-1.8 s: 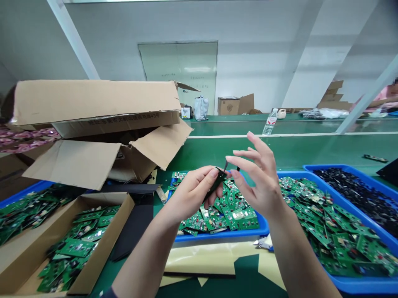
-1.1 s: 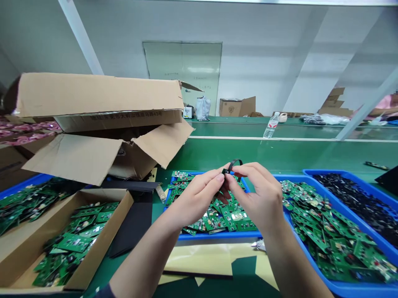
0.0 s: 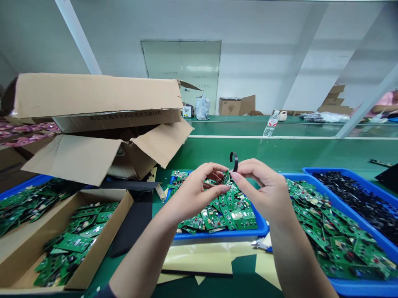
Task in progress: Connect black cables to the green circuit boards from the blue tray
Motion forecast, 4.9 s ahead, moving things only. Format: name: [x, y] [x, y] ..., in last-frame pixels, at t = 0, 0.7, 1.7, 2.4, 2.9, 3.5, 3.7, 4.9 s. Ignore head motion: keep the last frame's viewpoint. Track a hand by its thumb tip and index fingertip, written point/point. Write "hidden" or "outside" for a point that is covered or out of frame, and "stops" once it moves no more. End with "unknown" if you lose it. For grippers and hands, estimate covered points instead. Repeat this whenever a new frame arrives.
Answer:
green circuit board: [225, 180] [218, 169] [227, 182] [225, 185] [226, 182] [229, 184] [229, 183] [232, 184]
black flat cable strip: [235, 159] [247, 206] [263, 214] [238, 188] [233, 174] [246, 182] [246, 179] [242, 165]
left hand: [231, 187]/[229, 175] [220, 175]/[225, 161] [231, 197]/[236, 174] [229, 189]/[231, 168] [229, 181]/[231, 163] [230, 186]/[234, 168] [231, 188]/[236, 171] [234, 192]/[245, 175]
right hand: [235, 175]/[236, 182] [245, 170]/[233, 181] [231, 190]/[241, 200] [237, 172]/[245, 175] [235, 175]/[234, 180] [244, 169]/[241, 177] [245, 168]/[242, 173] [241, 181]/[239, 150]

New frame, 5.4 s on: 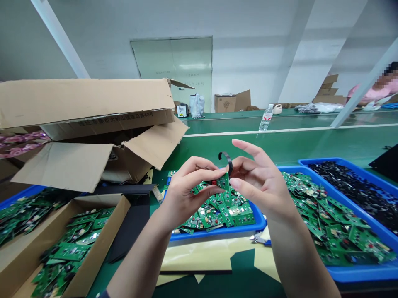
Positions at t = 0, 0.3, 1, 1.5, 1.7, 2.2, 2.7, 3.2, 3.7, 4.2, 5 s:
green circuit board: [223, 182] [223, 183] [214, 175] [205, 167] [216, 175] [218, 175] [220, 176] [222, 177] [224, 176] [220, 180] [219, 180]
black flat cable strip: [228, 160] [232, 162] [233, 157] [227, 168] [238, 199] [244, 197] [244, 197] [246, 196] [245, 192] [232, 147] [227, 146]
left hand: [223, 192]/[231, 176] [221, 191]/[233, 178] [220, 184]/[222, 166] [213, 176]/[213, 160] [215, 179]/[220, 167] [218, 181]/[223, 166] [223, 187]/[225, 166] [229, 191]/[229, 173] [231, 187]/[232, 172] [227, 181]/[230, 171] [230, 178]/[228, 178]
right hand: [231, 181]/[232, 145] [233, 175]/[239, 143] [229, 177]/[241, 144] [248, 174]/[253, 138] [233, 171]/[232, 144] [225, 178]/[222, 150] [227, 179]/[219, 150] [227, 179]/[222, 148] [228, 177]/[223, 147] [230, 168]/[259, 127] [224, 167]/[249, 128]

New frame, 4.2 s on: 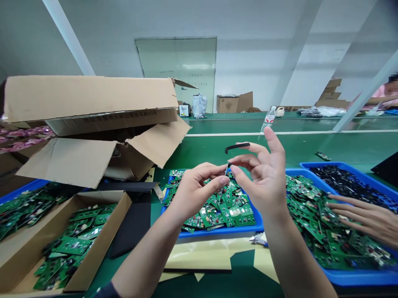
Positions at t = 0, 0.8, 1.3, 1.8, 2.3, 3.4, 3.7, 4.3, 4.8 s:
black flat cable strip: [236, 147] [231, 146] [266, 161] [276, 169] [248, 152] [222, 172] [223, 170] [229, 168] [220, 163]
green circuit board: hidden hidden hidden hidden [226, 205] [199, 181] [202, 177] [206, 176] [200, 176]
left hand: [232, 180]/[234, 171] [234, 178]/[232, 177] [223, 211]/[226, 200] [216, 204]/[225, 209] [217, 201]/[219, 204] [211, 158]/[208, 157] [219, 161]/[217, 162] [226, 174]/[221, 168] [219, 168]/[212, 161]
right hand: [235, 167]/[265, 128] [228, 167]/[254, 129] [267, 169]/[281, 143] [278, 175]/[292, 158] [257, 154]/[260, 134] [233, 171]/[228, 145] [235, 169]/[231, 143] [237, 166]/[233, 142] [230, 167]/[226, 164]

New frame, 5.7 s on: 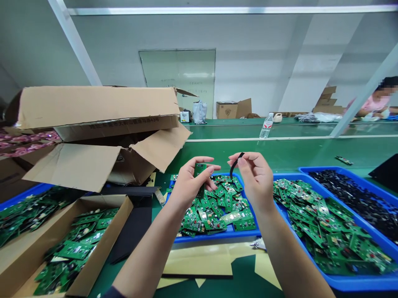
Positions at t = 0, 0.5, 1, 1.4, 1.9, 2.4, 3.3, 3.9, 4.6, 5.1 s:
black flat cable strip: [234, 163] [227, 181] [221, 177] [221, 177] [221, 177] [221, 175] [231, 171] [227, 161] [231, 163] [224, 171]
green circuit board: [201, 178] [207, 181] [212, 184] [212, 185] [212, 185] [213, 184] [215, 180] [211, 178] [219, 176] [215, 173]
left hand: [217, 167]/[212, 162] [213, 179]/[219, 170] [220, 178]/[226, 171] [222, 178]/[231, 177] [222, 177]/[230, 176] [223, 176]/[230, 178] [222, 175]/[219, 187] [216, 168]/[218, 181] [221, 179]/[231, 179] [218, 176]/[226, 163]
right hand: [238, 161]/[237, 161] [228, 175]/[226, 178] [225, 179]/[225, 186] [224, 179]/[226, 185] [224, 178]/[226, 186] [224, 178]/[225, 185] [229, 171]/[226, 175] [240, 168]/[235, 166] [231, 172]/[230, 178] [227, 178]/[222, 175]

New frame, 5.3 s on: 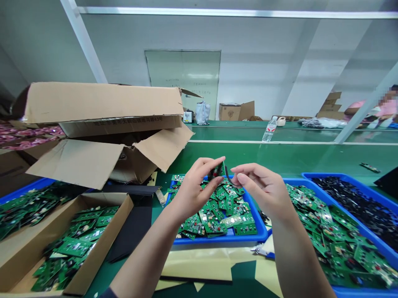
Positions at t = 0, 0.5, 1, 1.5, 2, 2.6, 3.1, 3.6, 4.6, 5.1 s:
black flat cable strip: [230, 178] [234, 190] [236, 192] [233, 175] [231, 171] [236, 169] [237, 171] [231, 166] [233, 178] [233, 179]
green circuit board: [218, 171] [223, 176] [227, 183] [228, 186] [226, 183] [227, 186] [227, 189] [224, 177] stops
left hand: [220, 178]/[228, 159] [224, 181]/[232, 162] [231, 194]/[234, 177] [230, 184]/[234, 172] [225, 177]/[231, 165] [227, 178]/[236, 170] [230, 186]/[239, 181] [224, 187]/[229, 170] [225, 186]/[231, 171] [225, 184]/[232, 168]
right hand: [235, 179]/[231, 177] [232, 183]/[233, 196] [229, 184]/[236, 195] [235, 180]/[231, 179] [237, 177]/[237, 177] [242, 173]/[238, 180] [243, 171]/[237, 174] [237, 175]/[241, 146] [239, 181]/[233, 184] [235, 182]/[234, 186]

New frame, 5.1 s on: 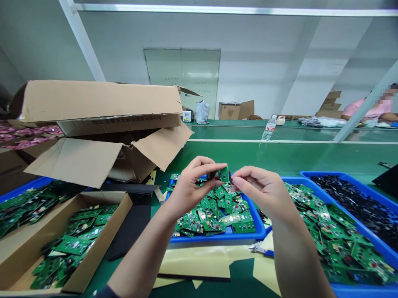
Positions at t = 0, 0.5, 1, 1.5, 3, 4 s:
black flat cable strip: [231, 177] [232, 177] [229, 176] [226, 174] [225, 170] hidden
green circuit board: [221, 175] [223, 177] [222, 177] [220, 179] [218, 185] [248, 171]
left hand: [223, 182]/[230, 167] [224, 185]/[230, 168] [226, 185]/[227, 171] [224, 181]/[226, 174] [227, 175]/[229, 182] [221, 191]/[222, 164]
right hand: [233, 181]/[231, 184] [231, 182]/[231, 185] [232, 180]/[232, 183] [232, 175]/[229, 180] [230, 175]/[225, 172] [251, 167]/[250, 166]

